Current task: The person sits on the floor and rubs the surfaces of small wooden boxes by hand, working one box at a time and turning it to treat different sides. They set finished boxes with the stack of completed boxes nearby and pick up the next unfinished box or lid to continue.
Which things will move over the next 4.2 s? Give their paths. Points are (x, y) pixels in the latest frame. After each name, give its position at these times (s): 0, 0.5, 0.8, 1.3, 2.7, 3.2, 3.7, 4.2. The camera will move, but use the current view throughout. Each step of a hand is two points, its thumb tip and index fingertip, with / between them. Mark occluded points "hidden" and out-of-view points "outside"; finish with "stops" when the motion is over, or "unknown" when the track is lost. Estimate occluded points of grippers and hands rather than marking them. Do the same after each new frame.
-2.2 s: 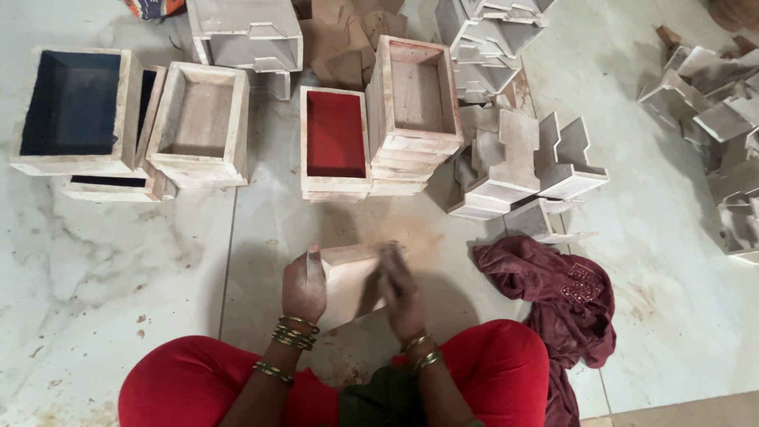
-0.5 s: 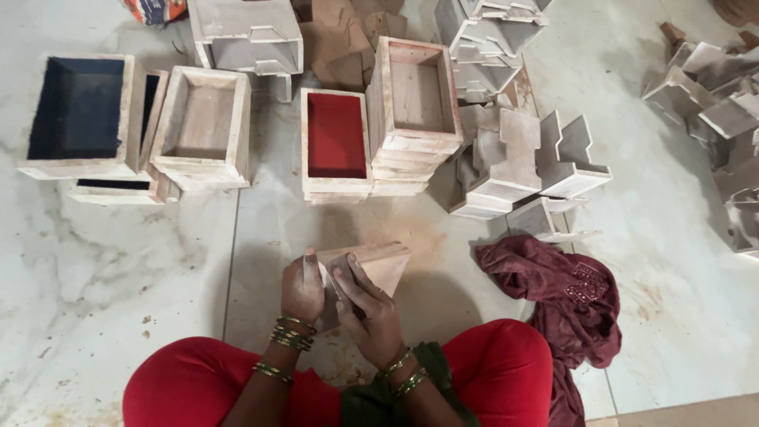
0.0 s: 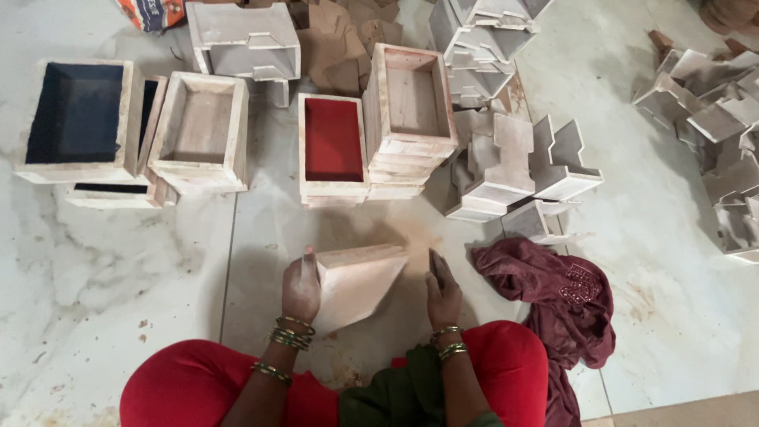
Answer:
small plain wooden box: (355, 285) (331, 252) (333, 257) (357, 271) stops
dark sandpaper piece: (434, 263) (421, 265) (420, 266) (392, 284) (390, 269) (342, 293) (417, 260) (396, 271)
left hand: (309, 249)/(314, 275) (327, 272)/(321, 269) (336, 265)/(326, 265) (331, 265)/(333, 269) (314, 255)/(319, 278) (318, 255)/(320, 277) stops
right hand: (429, 277)/(433, 253) (417, 281)/(421, 255) (416, 283)/(420, 255) (384, 303)/(384, 268) (383, 287)/(381, 259) (349, 323)/(341, 288) (405, 271)/(410, 247) (384, 287)/(385, 260)

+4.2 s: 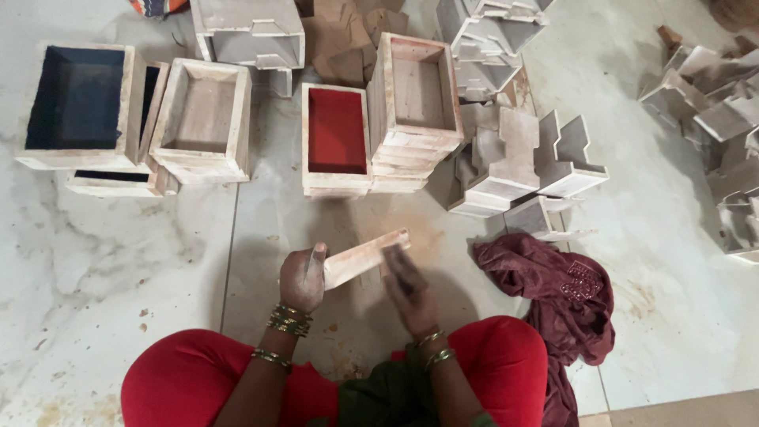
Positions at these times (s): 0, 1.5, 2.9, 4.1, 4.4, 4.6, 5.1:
dark sandpaper piece: (397, 264) (400, 258) (344, 286) (365, 287) (390, 270) (405, 264) (410, 264)
right hand: (385, 280)/(386, 253) (396, 269)/(394, 246) (349, 309)/(347, 281) (367, 305)/(361, 280) (384, 287)/(383, 263) (395, 275)/(394, 251) (398, 274)/(401, 249)

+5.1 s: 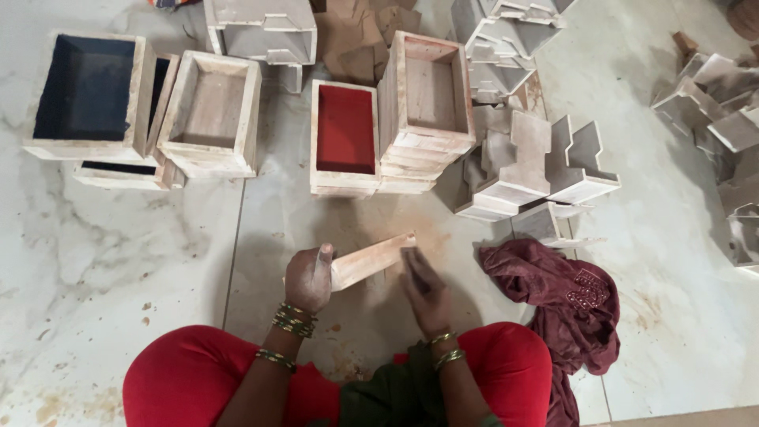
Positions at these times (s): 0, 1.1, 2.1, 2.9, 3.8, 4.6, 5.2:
dark sandpaper piece: (414, 266) (364, 282) (396, 258) (408, 249) (368, 275) (368, 274) (399, 259)
left hand: (329, 244)/(330, 265) (326, 248)/(330, 263) (330, 246)/(332, 263) (322, 236)/(330, 257) (335, 247)/(336, 267) (330, 259)/(337, 257) (322, 258)/(327, 257)
right hand: (401, 276)/(405, 250) (364, 305)/(362, 278) (391, 273)/(389, 249) (403, 259)/(404, 236) (371, 298)/(365, 273) (368, 292)/(366, 271) (396, 270)/(398, 248)

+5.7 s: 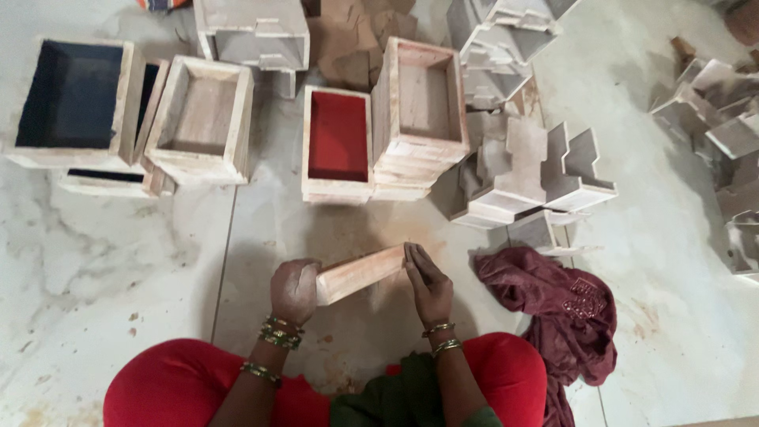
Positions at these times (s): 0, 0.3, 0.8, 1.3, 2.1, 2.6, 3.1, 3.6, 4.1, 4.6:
dark sandpaper piece: (412, 257) (410, 262) (410, 262) (386, 268) (398, 263) (411, 256) (377, 271) (359, 285) (375, 281) (394, 273)
left hand: (313, 265)/(318, 265) (313, 267)/(319, 266) (316, 262)/(321, 262) (324, 266)/(327, 263) (332, 262)/(336, 263) (334, 263)/(337, 266) (336, 267)/(339, 268) (335, 270)/(341, 270) (343, 263)/(339, 270) (347, 274)/(341, 272)
right hand: (404, 268)/(406, 249) (405, 272)/(408, 252) (405, 275)/(408, 253) (386, 283)/(387, 259) (393, 271)/(392, 248) (403, 264)/(407, 242) (375, 288)/(374, 263) (358, 307)/(357, 279) (370, 292)/(374, 267) (386, 283)/(384, 266)

